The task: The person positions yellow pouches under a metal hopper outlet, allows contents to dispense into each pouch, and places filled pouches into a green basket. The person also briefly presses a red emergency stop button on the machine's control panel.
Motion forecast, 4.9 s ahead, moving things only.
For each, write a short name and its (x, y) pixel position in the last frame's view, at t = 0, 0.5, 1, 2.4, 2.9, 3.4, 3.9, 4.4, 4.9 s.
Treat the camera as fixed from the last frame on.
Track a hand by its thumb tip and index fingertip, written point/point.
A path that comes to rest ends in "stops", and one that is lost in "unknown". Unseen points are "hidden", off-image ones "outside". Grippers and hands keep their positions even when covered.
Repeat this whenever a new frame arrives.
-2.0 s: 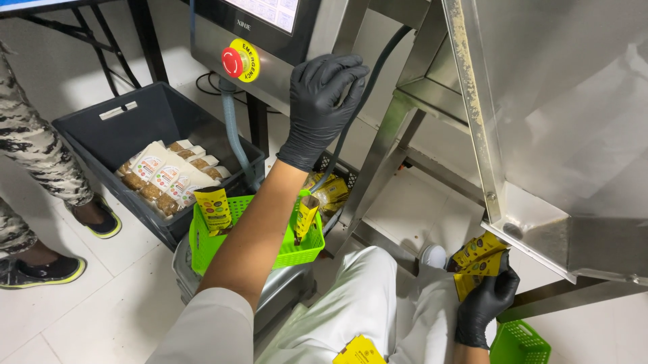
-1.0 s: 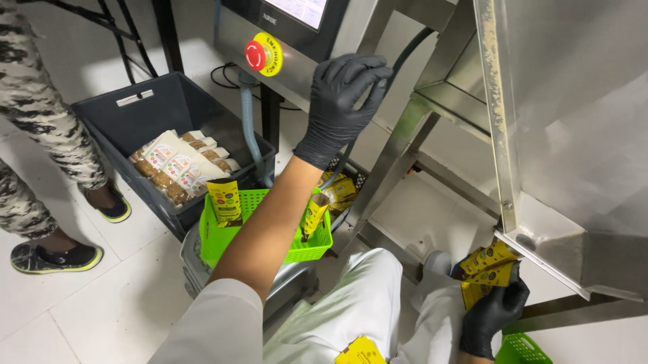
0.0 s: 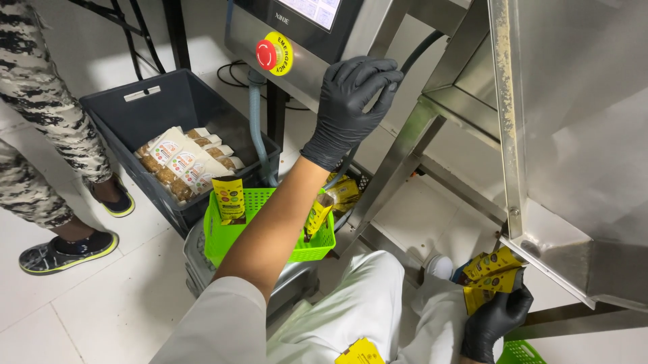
yellow pouch: (488, 263) (488, 263) (488, 263) hidden hidden (499, 268) (500, 272) stops
yellow pouch: (492, 284) (492, 285) (492, 285) (487, 283) (489, 281) (495, 285) (500, 282) (497, 286) (544, 310)
left hand: (390, 80)/(399, 77) (391, 80)/(401, 78) (389, 81)/(399, 78) (338, 96)/(336, 93) (476, 235)/(473, 220) (516, 267)/(500, 243) (519, 274)/(508, 242) (523, 272)/(507, 246) (526, 273)/(508, 246)
right hand: (509, 281)/(510, 284) (506, 284)/(510, 285) (508, 283)/(509, 283) (497, 286)/(514, 285) (497, 285)/(522, 284) (507, 285)/(519, 281) (513, 283)/(519, 280) (506, 285)/(521, 280) (553, 316)/(566, 318)

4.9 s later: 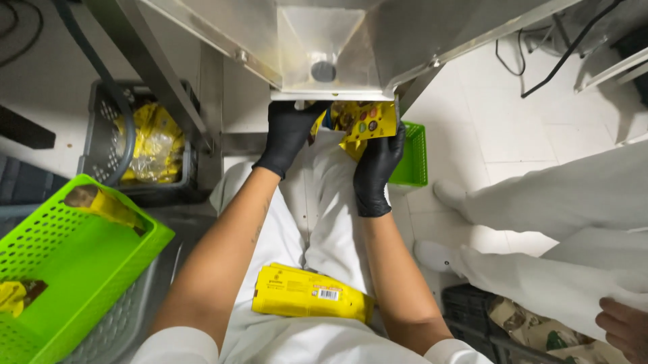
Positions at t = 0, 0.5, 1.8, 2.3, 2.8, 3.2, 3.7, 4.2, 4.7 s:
yellow pouch: (371, 123) (363, 129) (331, 145) stops
left hand: (338, 100)/(310, 82) (331, 98)/(316, 108) (328, 100)/(312, 88) stops
right hand: (379, 123)/(389, 117) (372, 136)/(377, 131) (337, 151)/(336, 145) (337, 152)/(340, 144) (338, 151)/(340, 143) stops

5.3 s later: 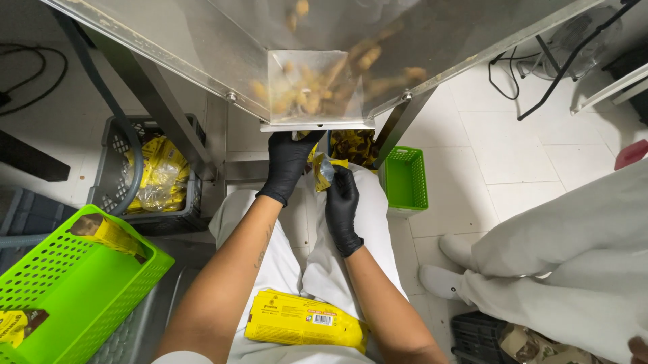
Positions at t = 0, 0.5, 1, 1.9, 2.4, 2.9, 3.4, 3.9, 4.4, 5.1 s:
yellow pouch: (311, 154) (308, 149) (306, 145) (54, 188) (88, 259) (107, 259) stops
yellow pouch: (324, 171) (323, 150) (321, 162) (306, 185) (296, 190) (296, 183) (304, 172) (307, 145) (310, 155) (308, 143)
left hand: (329, 126)/(304, 116) (324, 129)/(313, 126) (315, 144)/(307, 136) (13, 186)/outside (68, 227)/(40, 215) (264, 184)/(262, 178) (294, 164)/(291, 159) (306, 156)/(295, 134) (306, 163)/(302, 139) (314, 142)/(297, 123)
right hand: (329, 174)/(332, 166) (327, 143)/(328, 132) (320, 160)/(323, 152) (328, 175)/(322, 168) (314, 186)/(315, 181) (308, 181)/(317, 172) (312, 165)/(316, 159) (313, 154)/(321, 134) (317, 157)/(316, 129) (315, 168)/(321, 135)

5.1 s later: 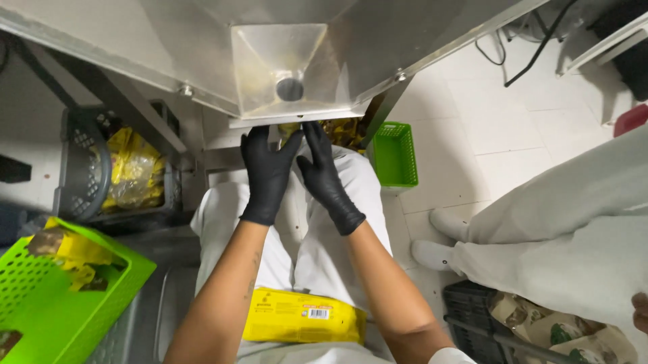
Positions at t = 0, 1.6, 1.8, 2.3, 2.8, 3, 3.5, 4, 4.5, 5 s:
yellow pouch: (290, 131) (282, 118) (285, 119) (290, 143) (293, 144) (296, 138) (297, 137) (298, 141) (289, 137) (290, 135)
yellow pouch: hidden (255, 317) (255, 313) (262, 305) (292, 350) (320, 268) (520, 253) (383, 181) (351, 165) (375, 116)
left hand: (297, 129)/(276, 109) (298, 114)/(277, 108) (299, 112)/(274, 100) (297, 117)/(267, 100) (300, 120)/(268, 105) stops
right hand: (299, 158)/(304, 121) (249, 332)/(253, 316) (254, 329)/(262, 313) (267, 310)/(269, 295) outside/(289, 323) (309, 291)/(314, 267) (425, 240)/(459, 219) (362, 175)/(371, 168) (346, 166)/(353, 160) (342, 122)/(351, 117)

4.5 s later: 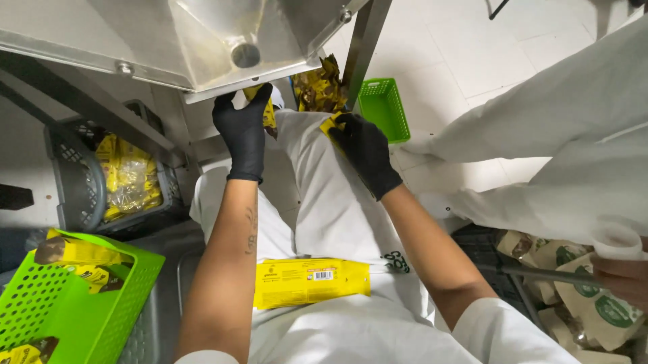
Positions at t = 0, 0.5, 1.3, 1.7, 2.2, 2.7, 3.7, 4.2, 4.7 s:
yellow pouch: (332, 125) (344, 69) (298, 88) (294, 89) (301, 90) (300, 93) stops
left hand: (274, 85)/(243, 77) (273, 86)/(239, 78) (271, 80)/(240, 76) (247, 130)/(225, 122) (280, 169)/(280, 164) (285, 176)/(289, 170) (287, 174)/(288, 170) (287, 175)/(288, 172) (241, 129)/(223, 122)
right hand: (328, 127)/(334, 121) (312, 82)/(320, 75) (293, 89)/(297, 82) (297, 89)/(299, 82) (300, 97)/(300, 89) stops

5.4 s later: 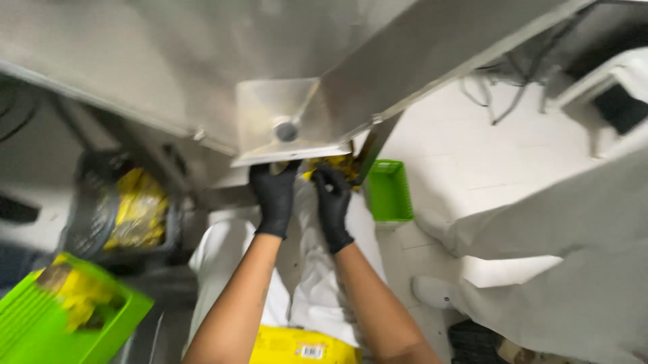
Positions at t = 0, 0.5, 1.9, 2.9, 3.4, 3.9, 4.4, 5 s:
yellow pouch: (316, 170) (317, 172) (305, 176) (302, 177) (304, 178) stops
left hand: (303, 156)/(275, 143) (304, 162)/(279, 148) (302, 152)/(278, 142) (308, 153)/(278, 133) (246, 206)/(240, 198) (257, 217)/(257, 207) (257, 216)/(258, 208) (258, 218)/(261, 211)

